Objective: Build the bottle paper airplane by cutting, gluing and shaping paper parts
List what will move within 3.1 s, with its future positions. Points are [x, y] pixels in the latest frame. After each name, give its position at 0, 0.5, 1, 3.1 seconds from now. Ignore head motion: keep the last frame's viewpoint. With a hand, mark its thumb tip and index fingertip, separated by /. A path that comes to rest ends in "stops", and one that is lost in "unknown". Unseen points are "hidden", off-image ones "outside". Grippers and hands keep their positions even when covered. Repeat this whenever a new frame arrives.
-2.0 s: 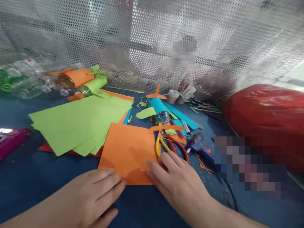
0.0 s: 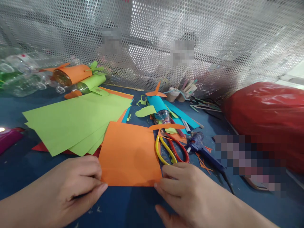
orange paper sheet with folded edge: [129, 154] [129, 154] [127, 161] [146, 118]
right hand: [159, 201]/[170, 211] [165, 195]/[171, 206] [149, 201]/[151, 171] [182, 128]/[180, 125]

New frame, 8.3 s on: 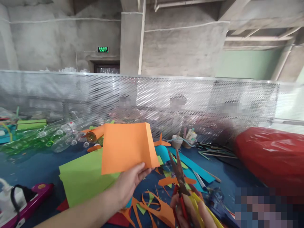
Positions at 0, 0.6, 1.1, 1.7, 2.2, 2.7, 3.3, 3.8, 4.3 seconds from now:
orange paper sheet with folded edge: [127, 147] [123, 135] [128, 143] [127, 145] [127, 146] [127, 147] [127, 147] [127, 147] [123, 147]
scissors with red and yellow handles: hidden [170, 186] [172, 187] [174, 188] [176, 189] [176, 190] [176, 190] [175, 189] [176, 198]
left hand: [143, 158]/[143, 153] [144, 147]/[143, 143] [151, 156]/[145, 145] [152, 158]/[148, 149] [152, 158]/[147, 148] [153, 159]/[148, 150] [153, 159]/[148, 152] [154, 158]/[148, 151] [146, 161]/[144, 153]

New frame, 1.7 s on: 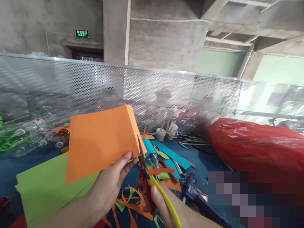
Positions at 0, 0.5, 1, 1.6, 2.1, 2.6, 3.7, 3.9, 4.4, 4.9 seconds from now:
orange paper sheet with folded edge: [103, 141] [103, 143] [103, 143] [102, 143] [102, 143] [98, 144] [105, 147] stops
scissors with red and yellow handles: [151, 181] [152, 182] [152, 183] [152, 183] [152, 182] [153, 190] [151, 226] stops
left hand: [131, 152]/[128, 144] [131, 152]/[126, 142] [131, 153]/[127, 145] [131, 153]/[127, 146] [132, 153]/[127, 146] [126, 156]/[123, 148] [124, 160]/[123, 158] [125, 159]/[124, 157] [124, 158]/[123, 156] [121, 156]/[121, 154]
right hand: [149, 183]/[145, 203] [150, 184]/[141, 196] [151, 185]/[148, 201] [150, 186]/[150, 203] [150, 186]/[149, 201] [140, 193]/[156, 206] [224, 182]/[220, 185] [234, 188]/[229, 191] [234, 189]/[230, 192] [221, 178]/[220, 183]

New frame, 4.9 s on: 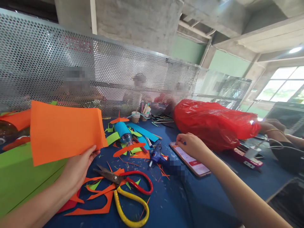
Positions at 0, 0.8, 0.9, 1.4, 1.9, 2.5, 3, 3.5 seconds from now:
orange paper sheet with folded edge: [67, 132] [67, 131] [67, 131] [66, 129] [63, 124] [60, 105] [71, 110] [77, 119]
scissors with red and yellow handles: [124, 186] [124, 186] [124, 186] [124, 186] [125, 181] [135, 150] [133, 149] [134, 147]
left hand: [92, 138]/[93, 137] [93, 138]/[94, 136] [93, 138]/[94, 136] [92, 135]/[93, 134] [90, 128]/[93, 126] [101, 116]/[98, 112] [110, 122]/[104, 120] [114, 129]/[114, 134]
right hand: [177, 141]/[177, 145] [185, 146]/[182, 150] [186, 146]/[182, 150] [168, 147]/[166, 147] [131, 188]/[137, 184] [134, 154]/[133, 169] [127, 151]/[128, 163] [129, 149]/[129, 160]

